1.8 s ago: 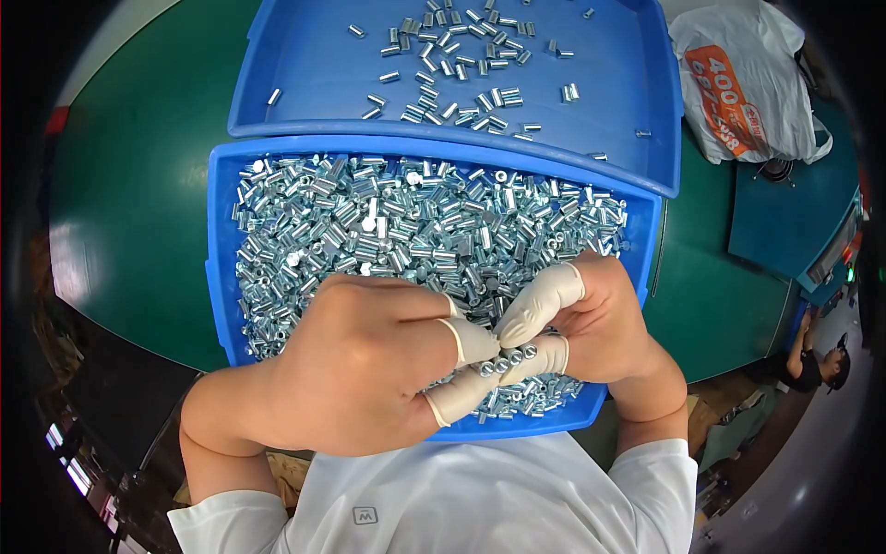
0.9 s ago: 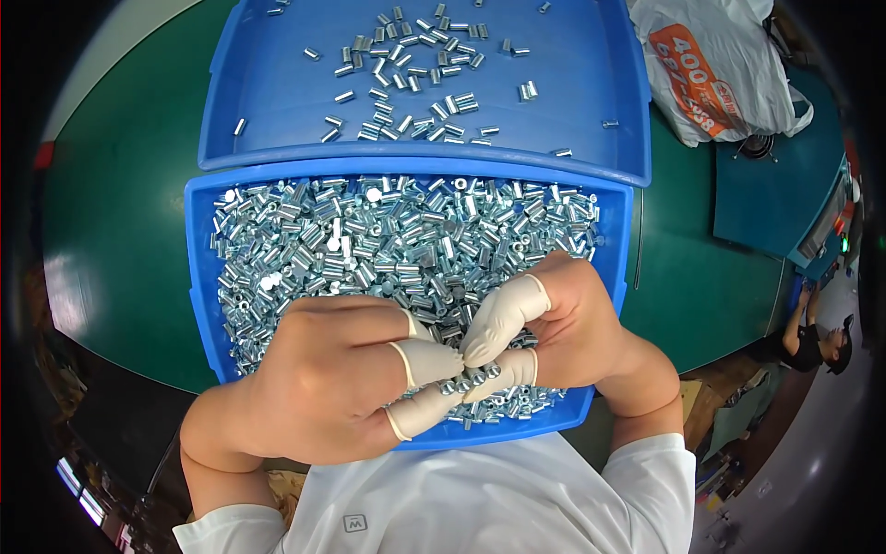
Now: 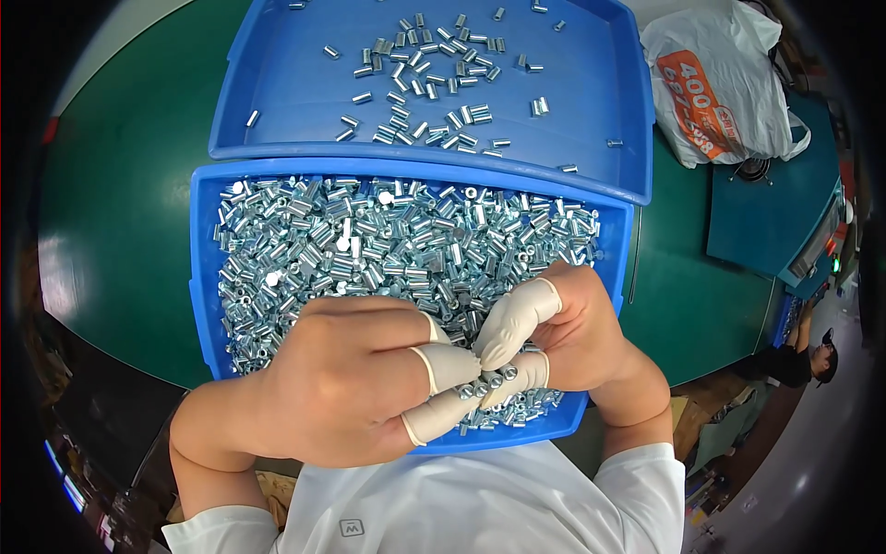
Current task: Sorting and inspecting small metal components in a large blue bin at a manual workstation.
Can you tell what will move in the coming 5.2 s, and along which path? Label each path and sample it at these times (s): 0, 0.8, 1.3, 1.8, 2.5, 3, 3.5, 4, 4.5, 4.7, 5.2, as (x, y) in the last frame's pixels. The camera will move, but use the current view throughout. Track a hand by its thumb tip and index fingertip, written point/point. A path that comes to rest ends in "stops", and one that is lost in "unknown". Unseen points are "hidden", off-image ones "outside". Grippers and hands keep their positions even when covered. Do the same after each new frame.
bunch of small silver metal sleeves: (487, 382) (482, 191) hidden hidden hidden hidden hidden hidden hidden hidden hidden
left hand: (452, 392)/(465, 364) (471, 219)/(469, 200) (407, 303)/(420, 235) (392, 324)/(400, 280) (388, 299)/(415, 269) (402, 296)/(408, 273) (360, 307)/(378, 289) (342, 305)/(375, 293) (343, 303)/(373, 289) (336, 307)/(373, 292) (344, 295)/(383, 281)
right hand: (484, 389)/(486, 362) (481, 214)/(471, 182) (503, 298)/(502, 244) (447, 320)/(452, 274) (485, 311)/(478, 265) (499, 311)/(489, 277) (493, 297)/(499, 280) (509, 283)/(509, 265) (499, 280)/(497, 264) (494, 278)/(492, 263) (492, 277)/(483, 258)

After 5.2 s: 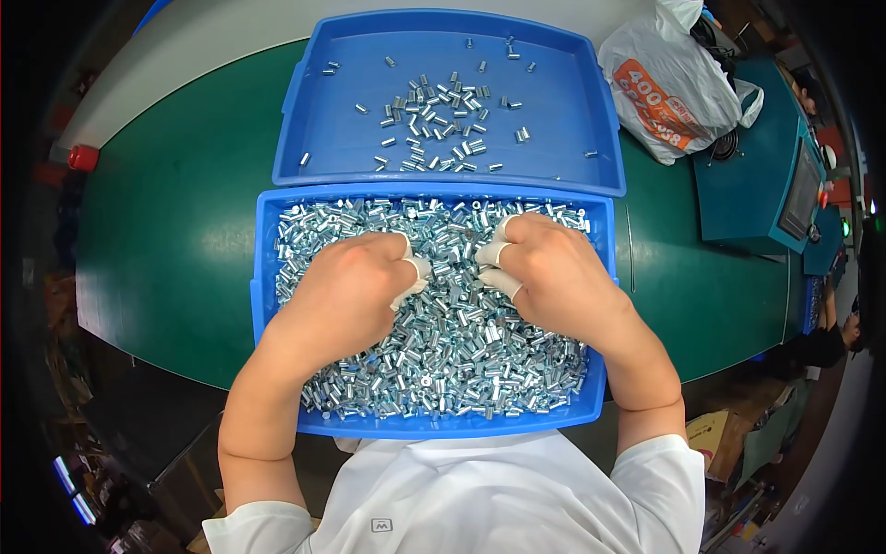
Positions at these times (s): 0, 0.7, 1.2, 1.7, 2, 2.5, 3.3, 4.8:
bunch of small silver metal sleeves: hidden hidden hidden hidden hidden (467, 264) (464, 268) (481, 277)
left hand: (381, 292)/(412, 278) (425, 273)/(436, 256) (452, 271)/(446, 269) (472, 251)/(465, 246) (492, 261)/(488, 252) (454, 277)/(460, 255) (453, 282)/(455, 252) (467, 291)/(473, 263)
right hand: (501, 276)/(491, 259) (513, 272)/(497, 263) (512, 270)/(500, 261) (500, 248)/(517, 243) (528, 247)/(525, 238) (474, 271)/(464, 255) (469, 280)/(462, 260) (486, 286)/(488, 269)

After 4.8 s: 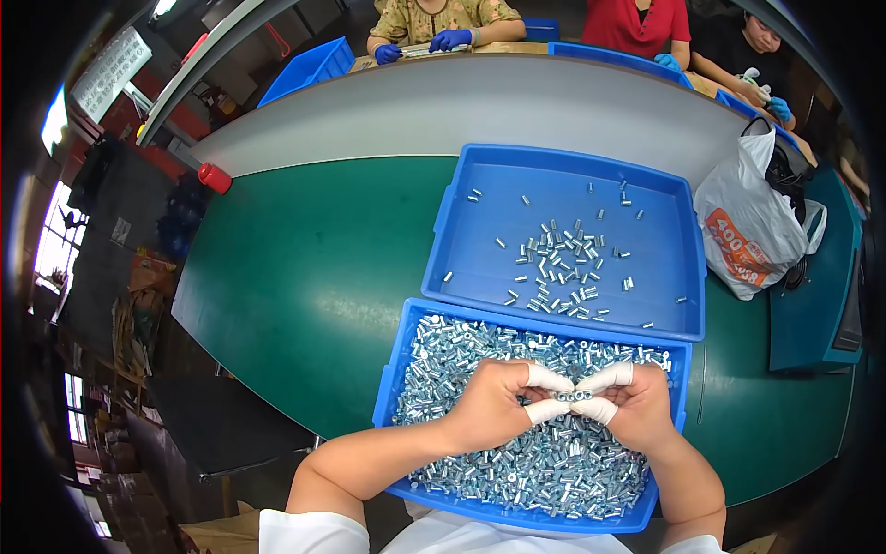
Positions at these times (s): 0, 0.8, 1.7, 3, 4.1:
bunch of small silver metal sleeves: (573, 396) (568, 431) (570, 436) (571, 415) (547, 471)
left hand: (560, 406)/(569, 384) (551, 436)/(559, 418) (552, 440)/(562, 421) (556, 422)/(565, 403) (535, 473)/(541, 458)
right hand: (576, 404)/(580, 390) (569, 441)/(576, 420) (569, 449)/(578, 423) (570, 434)/(577, 407) (549, 482)/(553, 464)

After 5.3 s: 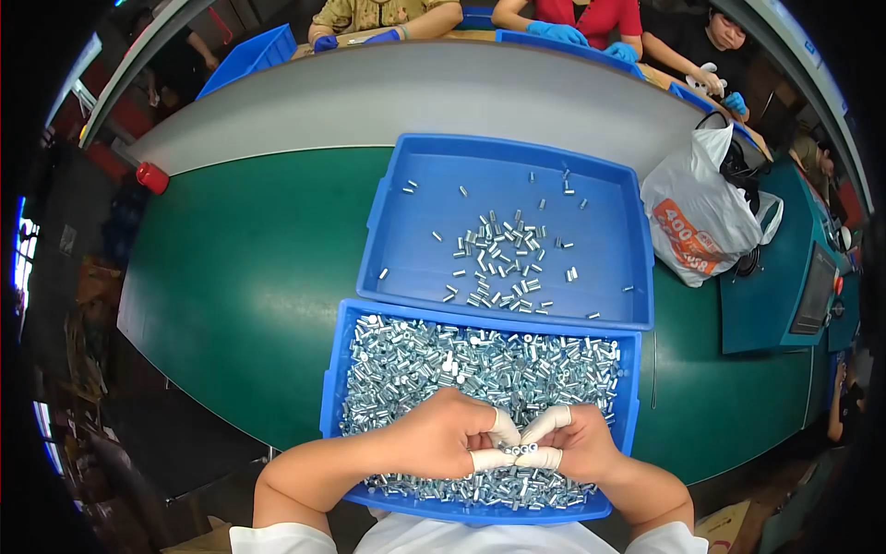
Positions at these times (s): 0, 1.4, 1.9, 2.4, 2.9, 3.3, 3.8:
left hand: (506, 459)/(513, 445) (414, 350)/(413, 326) (424, 376)/(431, 360) (398, 381)/(405, 371) (395, 388)/(408, 382) (421, 396)/(431, 386) (437, 398)/(443, 389)
right hand: (522, 457)/(521, 443) (589, 315)/(593, 292) (516, 378)/(510, 359) (502, 369)/(496, 361) (504, 372)/(501, 361) (502, 370)/(501, 361) (503, 371)/(497, 354)

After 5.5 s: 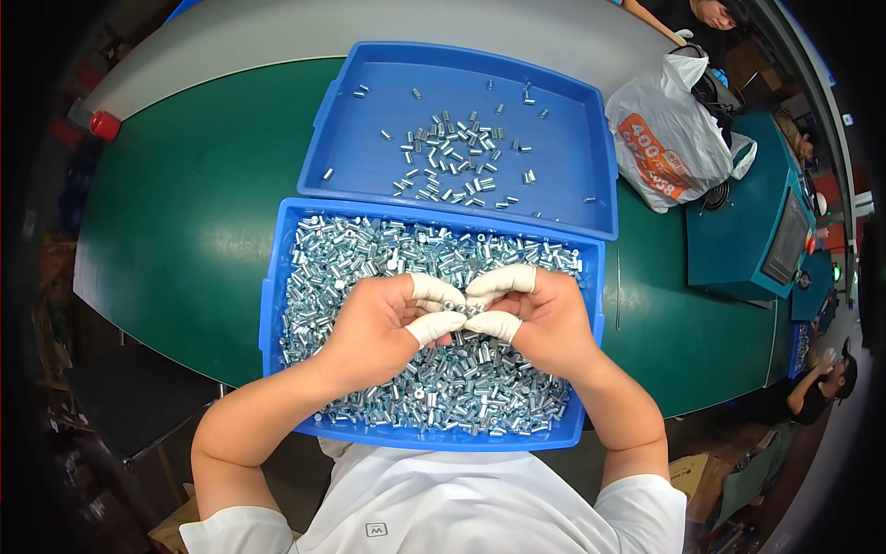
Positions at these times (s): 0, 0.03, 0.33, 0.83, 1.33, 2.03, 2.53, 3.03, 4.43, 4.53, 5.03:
bunch of small silver metal sleeves: (462, 307) (464, 307) (465, 316) (457, 339) (463, 356) (468, 363) (467, 365) (465, 365) hidden hidden hidden
left hand: (450, 321)/(461, 302) (451, 321)/(463, 302) (456, 328)/(467, 308) (446, 354)/(452, 330) (449, 367)/(452, 345) (452, 376)/(458, 347) (449, 376)/(455, 349) (449, 377)/(455, 347) (398, 263)/(409, 227) (403, 289)/(417, 254) (405, 301)/(416, 284)
right hand: (471, 321)/(467, 295) (472, 321)/(469, 294) (473, 331)/(476, 305) (465, 352)/(465, 333) (467, 365)/(471, 346) (471, 373)/(475, 350) (471, 375)/(476, 349) (472, 365)/(472, 344) (521, 280)/(519, 259) (508, 295)/(504, 274) (479, 286)/(476, 270)

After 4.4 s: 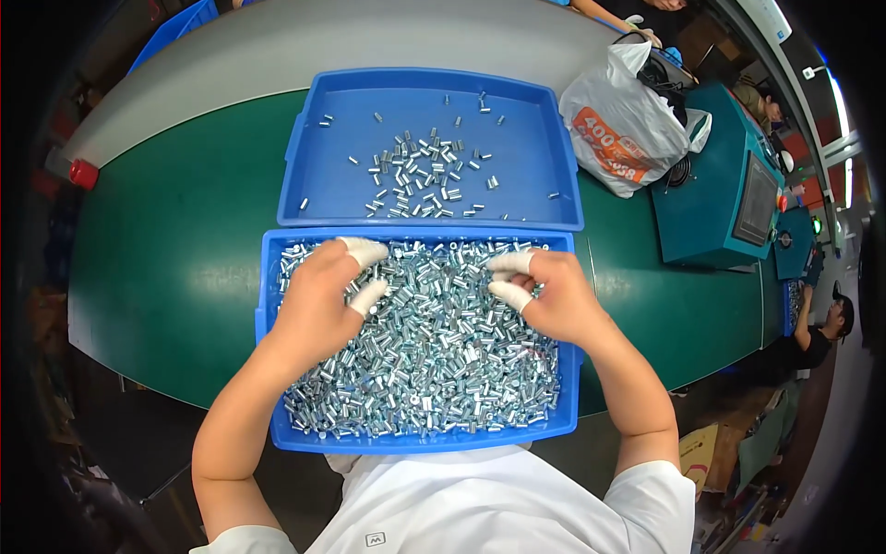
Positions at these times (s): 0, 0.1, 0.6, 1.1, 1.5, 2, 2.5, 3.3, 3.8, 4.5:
bunch of small silver metal sleeves: hidden hidden hidden hidden hidden hidden hidden hidden (446, 323) (456, 366)
left hand: (379, 283)/(384, 248) (387, 306)/(394, 272) (390, 318)/(399, 300) (378, 312)/(391, 306) (361, 306)/(367, 288) (363, 311)/(381, 304) (357, 312)/(368, 302) (334, 295)/(354, 289) (434, 338)/(438, 317) (439, 376)/(441, 354)
right hand: (496, 283)/(492, 264) (486, 300)/(479, 280) (457, 294)/(453, 280) (452, 293)/(449, 281) (443, 296)/(432, 285) (454, 290)/(453, 279) (449, 283)/(434, 283) (443, 287)/(417, 291) (453, 334)/(439, 317) (462, 374)/(452, 353)

